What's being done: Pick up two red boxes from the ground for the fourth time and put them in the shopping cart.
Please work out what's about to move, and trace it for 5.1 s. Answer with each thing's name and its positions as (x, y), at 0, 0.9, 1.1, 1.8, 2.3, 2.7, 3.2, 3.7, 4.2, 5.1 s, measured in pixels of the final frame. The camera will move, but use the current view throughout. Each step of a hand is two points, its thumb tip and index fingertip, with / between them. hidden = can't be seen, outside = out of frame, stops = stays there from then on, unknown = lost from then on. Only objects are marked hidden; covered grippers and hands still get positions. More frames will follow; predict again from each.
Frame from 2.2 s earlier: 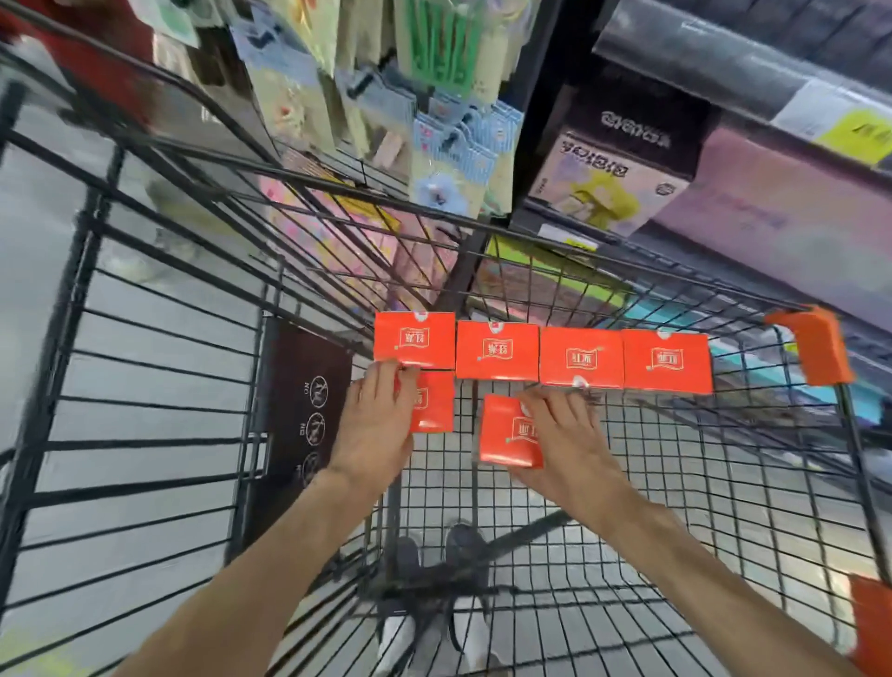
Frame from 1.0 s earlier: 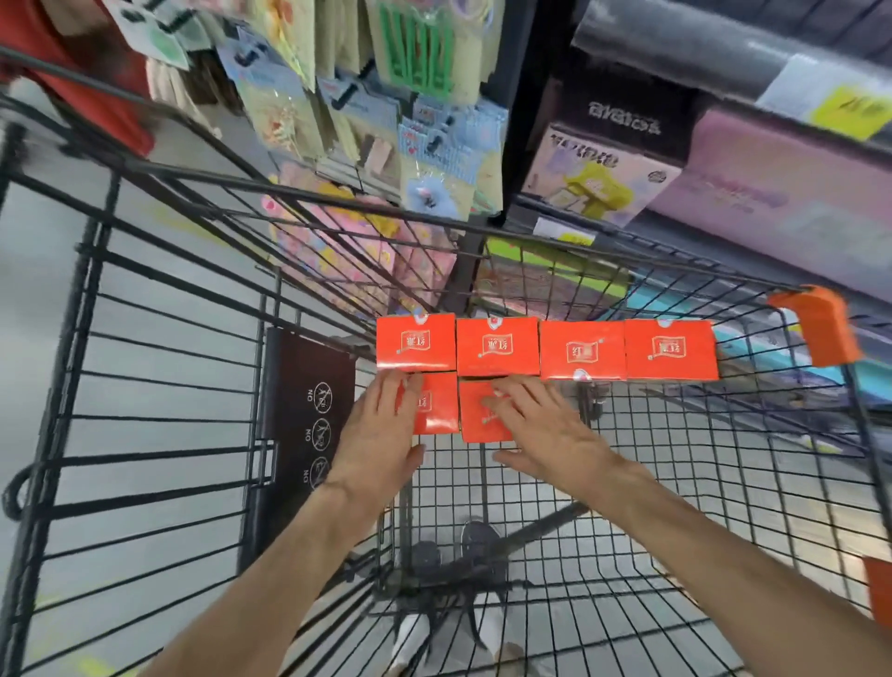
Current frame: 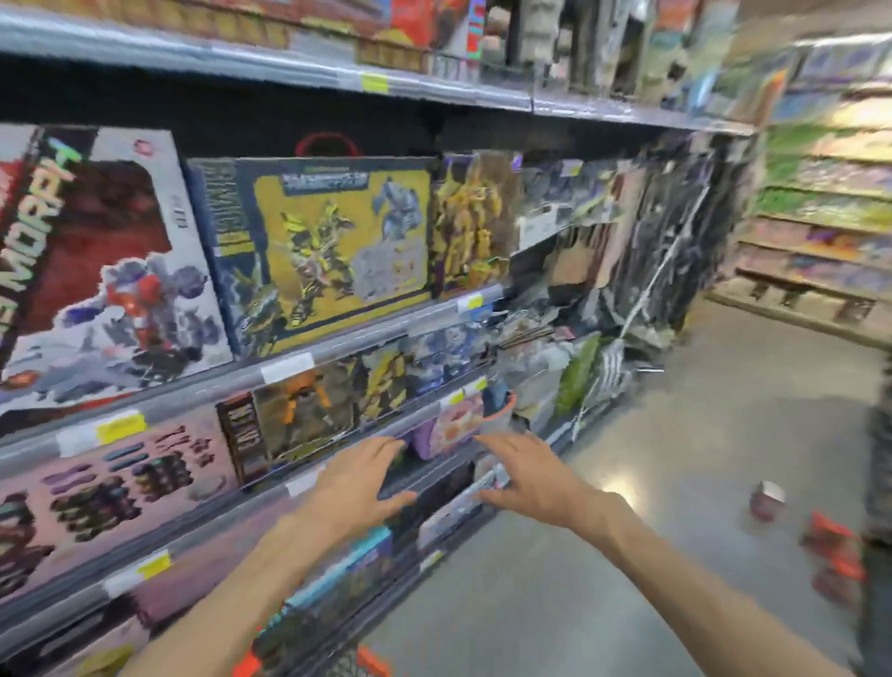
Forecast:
red snack box: (828, 536) (828, 536) (828, 536) (828, 536) (828, 536) (828, 536) (828, 536) (828, 536) (829, 536) (840, 478)
red snack box: (840, 581) (840, 581) (840, 581) (840, 581) (840, 581) (840, 581) (840, 581) (840, 581) (840, 577) (874, 497)
left hand: (420, 492)/(404, 438) (782, 362)/(778, 335) (798, 337)/(800, 313) (859, 332)/(861, 318) (853, 361)/(861, 352) (833, 411)/(845, 407) (778, 474)/(790, 470) (786, 496)/(803, 493) (823, 525)/(837, 513) (837, 458)/(855, 456)
right hand: (475, 491)/(478, 435) (871, 382)/outside (884, 358)/outside outside outside (881, 419)/outside (801, 496)/(815, 498) (811, 531)/(836, 537) (824, 554)/(861, 578) (863, 481)/outside

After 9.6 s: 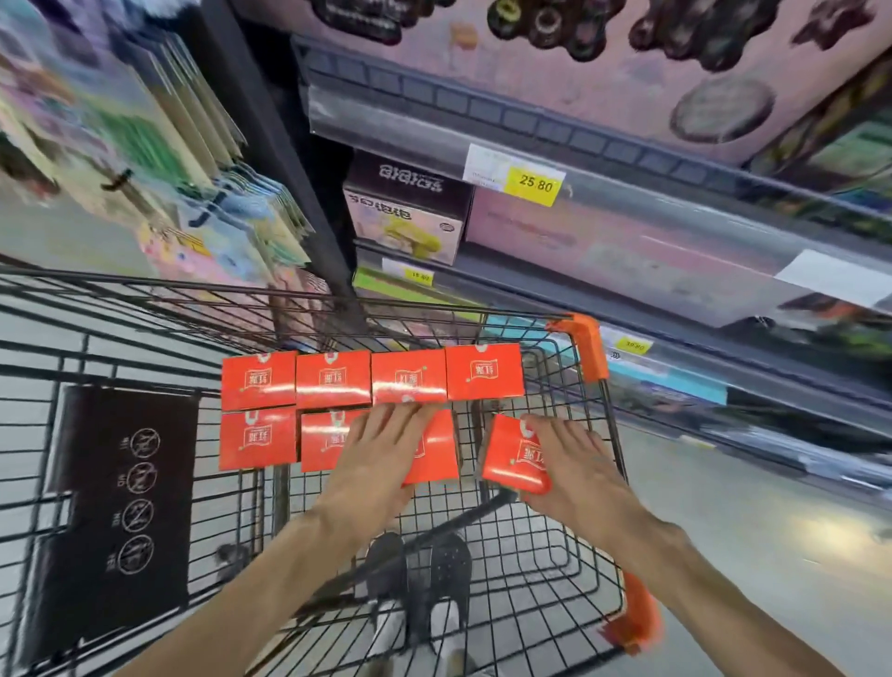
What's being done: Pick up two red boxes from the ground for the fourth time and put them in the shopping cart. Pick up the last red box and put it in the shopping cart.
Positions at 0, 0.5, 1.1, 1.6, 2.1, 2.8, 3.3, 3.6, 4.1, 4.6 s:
red snack box: (517, 454) (505, 446) (488, 427) (486, 431) (486, 431) hidden hidden hidden hidden hidden
left hand: (416, 485)/(433, 398) (405, 467)/(416, 385) (401, 467)/(399, 393) (415, 459)/(412, 391) outside unknown
right hand: (511, 492)/(524, 409) (509, 479)/(507, 408) (513, 457)/(480, 395) (486, 465)/(482, 405) outside unknown

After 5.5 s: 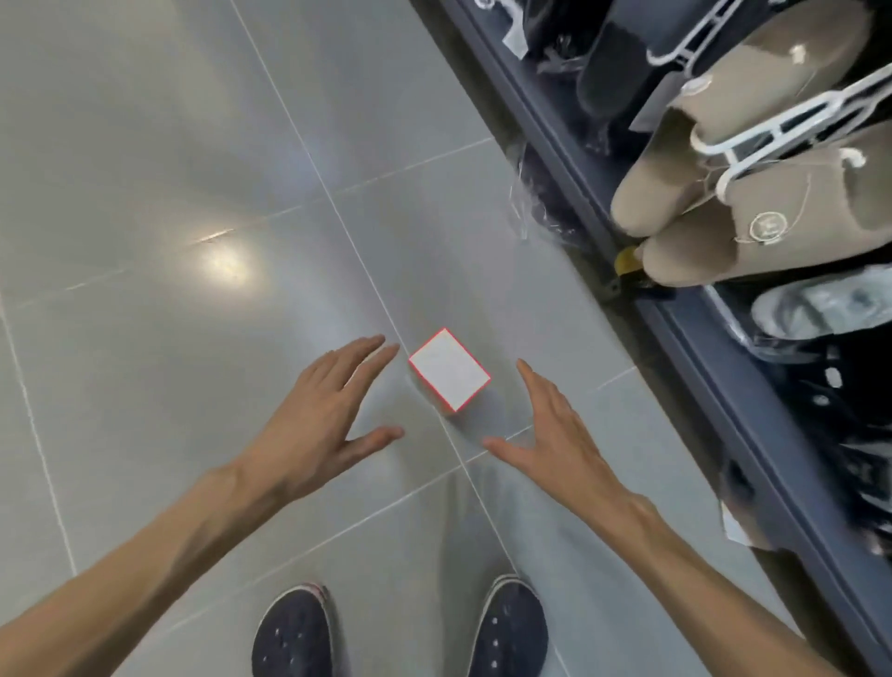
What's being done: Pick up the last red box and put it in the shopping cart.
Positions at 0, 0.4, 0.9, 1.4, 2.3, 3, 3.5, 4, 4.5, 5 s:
red snack box with white bottom: (449, 371) (449, 371) (447, 370) (454, 364) (415, 344) (409, 305) outside hidden hidden hidden
left hand: (403, 426)/(392, 344) (397, 396)/(399, 333) (387, 388)/(390, 325) (400, 372)/(399, 304) (385, 323)/(399, 318) (385, 319)/(374, 241) unknown
right hand: (483, 437)/(524, 361) (449, 425)/(495, 360) (439, 418)/(473, 371) (469, 405)/(484, 346) (445, 378)/(442, 333) (479, 333)/(505, 264) outside unknown

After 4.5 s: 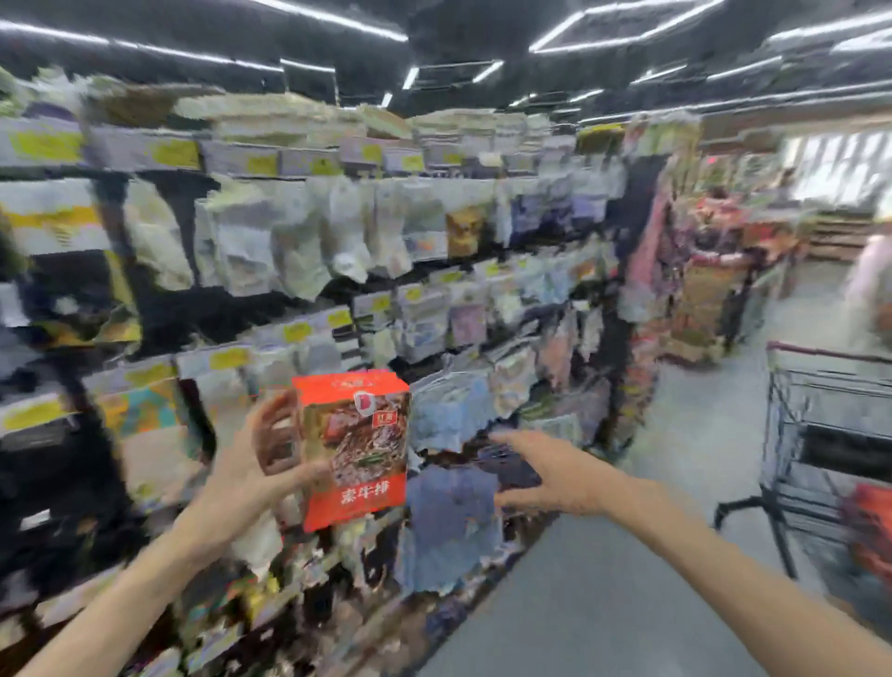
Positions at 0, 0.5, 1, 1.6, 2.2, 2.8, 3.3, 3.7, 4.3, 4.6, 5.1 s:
red snack box with white bottom: (353, 447) (682, 358) (776, 309) (885, 312) outside (886, 443) (857, 484) (842, 489) (832, 505) (849, 488) (850, 486)
left hand: (323, 465)/(296, 390) (668, 361)/(646, 319) (766, 309)/(760, 281) (875, 309)/(880, 292) outside (867, 435)/outside (837, 474)/(872, 476) (830, 486)/(875, 492) (818, 505)/(850, 527) (833, 481)/(876, 502) (827, 476)/(873, 486)
right hand: (495, 496)/(489, 432) (814, 444)/(816, 400) outside outside outside (872, 441)/outside (859, 465)/outside (867, 468)/outside (857, 487)/outside (857, 488)/outside (850, 480)/(881, 506)

